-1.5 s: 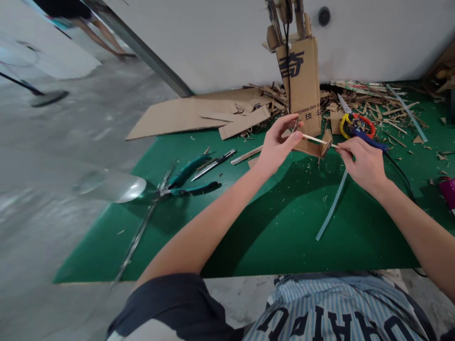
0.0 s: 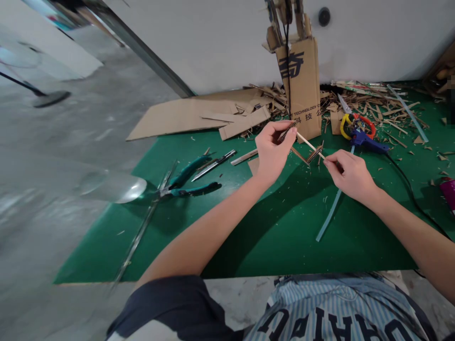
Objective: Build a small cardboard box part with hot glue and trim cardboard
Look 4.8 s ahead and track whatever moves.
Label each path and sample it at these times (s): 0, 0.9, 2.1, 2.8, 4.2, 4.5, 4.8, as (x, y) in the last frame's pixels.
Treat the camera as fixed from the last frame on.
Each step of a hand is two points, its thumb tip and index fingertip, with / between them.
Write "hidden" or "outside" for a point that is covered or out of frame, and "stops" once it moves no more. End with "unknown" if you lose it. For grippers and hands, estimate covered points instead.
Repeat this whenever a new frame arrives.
folded U-shaped cardboard piece: (301, 154) (300, 150) (301, 151) (305, 142) (311, 145) stops
thin wooden stick: (311, 145) (308, 144) (309, 146) (317, 138) stops
left hand: (298, 128)/(292, 127) (296, 132)/(292, 123) (298, 133)/(295, 128) (298, 133)/(294, 124) (301, 132)/(302, 125) (301, 133)/(302, 126) (298, 130)/(298, 123)
right hand: (327, 162)/(325, 167) (316, 164)/(323, 166) (318, 163)/(322, 169) (324, 158)/(331, 162) (326, 157)/(331, 157) (326, 156)/(328, 164) (324, 157)/(327, 159)

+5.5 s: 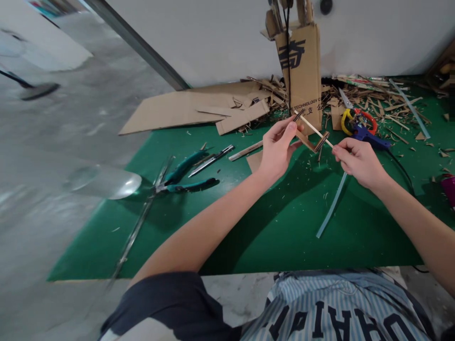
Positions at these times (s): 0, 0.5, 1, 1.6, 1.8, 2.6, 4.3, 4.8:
folded U-shaped cardboard piece: (306, 136) (309, 132) (309, 136) (308, 143) (306, 147) (307, 151) (299, 139) (299, 132)
thin wooden stick: (315, 130) (316, 125) (318, 129) (311, 134) (310, 138) (310, 140) (302, 129) (305, 123)
left hand: (294, 124)/(296, 121) (295, 122)/(295, 111) (296, 129)/(301, 114) (292, 122)/(303, 111) (285, 125)/(300, 115) (293, 128)/(308, 122) (272, 111)/(293, 104) unknown
right hand: (329, 147)/(337, 158) (333, 146)/(332, 150) (333, 151)/(333, 160) (331, 151)/(328, 154) (330, 153)/(327, 161) (326, 156)/(327, 167) (323, 142)/(325, 159) (327, 143)/(328, 156)

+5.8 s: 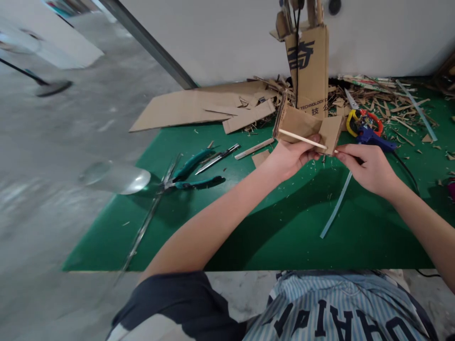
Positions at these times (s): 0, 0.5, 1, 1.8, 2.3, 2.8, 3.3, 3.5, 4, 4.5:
folded U-shaped cardboard piece: (306, 125) (306, 124) (309, 125) (285, 107) (293, 114) (335, 151) (333, 143) (332, 144) (321, 117) (324, 124)
thin wooden stick: (308, 141) (308, 138) (305, 149) (317, 157) (301, 172) hidden hidden hidden (318, 169) (318, 169)
blue hot glue gun: (370, 138) (370, 138) (370, 138) (370, 138) (370, 138) (370, 138) (370, 138) (370, 136) (388, 129) (369, 146)
left hand: (326, 138)/(319, 136) (323, 137)/(320, 135) (333, 143)/(326, 148) (313, 120)/(313, 126) (306, 120)/(304, 117) (339, 162)/(340, 156) (331, 154)/(327, 149) (327, 152)/(324, 152) (317, 137)/(317, 133) (318, 140)/(316, 132)
right hand: (335, 155)/(329, 160) (334, 156)/(328, 166) (333, 162)/(327, 174) (347, 164)/(344, 178) (330, 170)/(323, 159) (342, 149)/(336, 157) (365, 141)/(357, 131) (375, 146)/(376, 132) (377, 141)/(382, 129) (355, 159)/(356, 156)

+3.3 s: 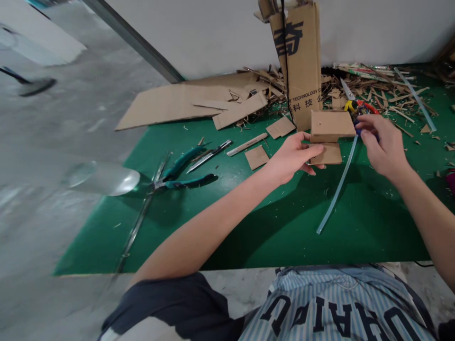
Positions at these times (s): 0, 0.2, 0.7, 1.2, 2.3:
folded U-shaped cardboard piece: (328, 136) (326, 137) (314, 109) (318, 117) (330, 131)
blue hot glue gun: (360, 127) (366, 128) (385, 119) (366, 138) (361, 144)
left hand: (326, 148)/(322, 143) (322, 147)/(319, 146) (310, 130)/(310, 126) (311, 134)/(310, 125) (318, 146)/(316, 132)
right hand: (361, 134)/(353, 123) (372, 139)/(373, 124) (374, 133)/(380, 120) (351, 153)/(352, 149) (343, 156)/(350, 158)

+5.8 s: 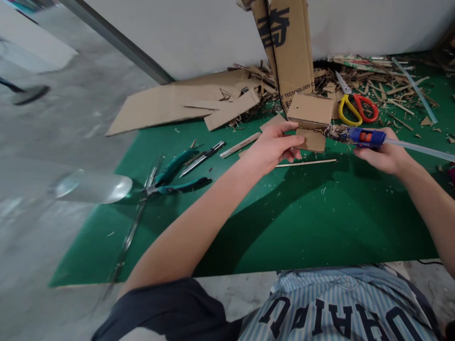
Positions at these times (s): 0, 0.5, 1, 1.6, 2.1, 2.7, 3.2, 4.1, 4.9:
folded U-shaped cardboard piece: (309, 122) (316, 126) (323, 132) (316, 129) (311, 126) (313, 129) (319, 133) (308, 122) (317, 128)
blue hot glue gun: (363, 136) (357, 140) (354, 144) (357, 143) (360, 141) (359, 143) (351, 146) (356, 141) (350, 143)
left hand: (304, 140)/(303, 127) (309, 145)/(304, 128) (313, 147)/(310, 134) (309, 142)/(308, 131) (306, 141)/(307, 129) (305, 147)/(303, 137) (312, 148)/(312, 144) (302, 140)/(301, 135) (310, 143)/(308, 139)

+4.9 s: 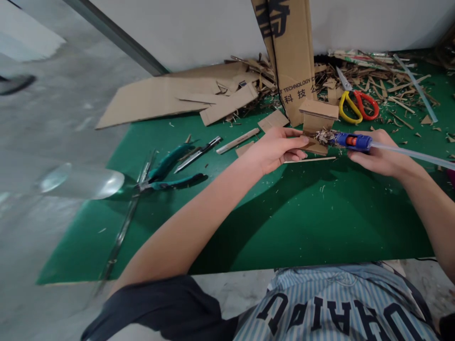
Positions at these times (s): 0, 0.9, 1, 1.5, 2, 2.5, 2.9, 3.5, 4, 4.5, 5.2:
folded U-shaped cardboard piece: (316, 125) (323, 125) (324, 126) (325, 128) (325, 126) (323, 124) (321, 121) (320, 119) (318, 118) (318, 117) (315, 115)
left hand: (309, 140)/(307, 136) (315, 129)/(308, 144) (318, 129)/(308, 144) (321, 128)/(314, 145) (319, 126)/(313, 143) (316, 121)/(313, 138) (313, 119)/(313, 135) (308, 112)/(310, 129) (305, 107)/(310, 127) (306, 108)/(311, 131) (302, 108)/(308, 126)
right hand: (348, 155)/(356, 156) (352, 145)/(352, 136) (351, 148)/(351, 138) (348, 149)/(351, 141) (348, 149)/(355, 143) (350, 147)/(359, 142) (350, 148)/(358, 142) (351, 147)/(359, 141) (353, 146)/(363, 141) (353, 146)/(352, 136) (354, 144)/(358, 139)

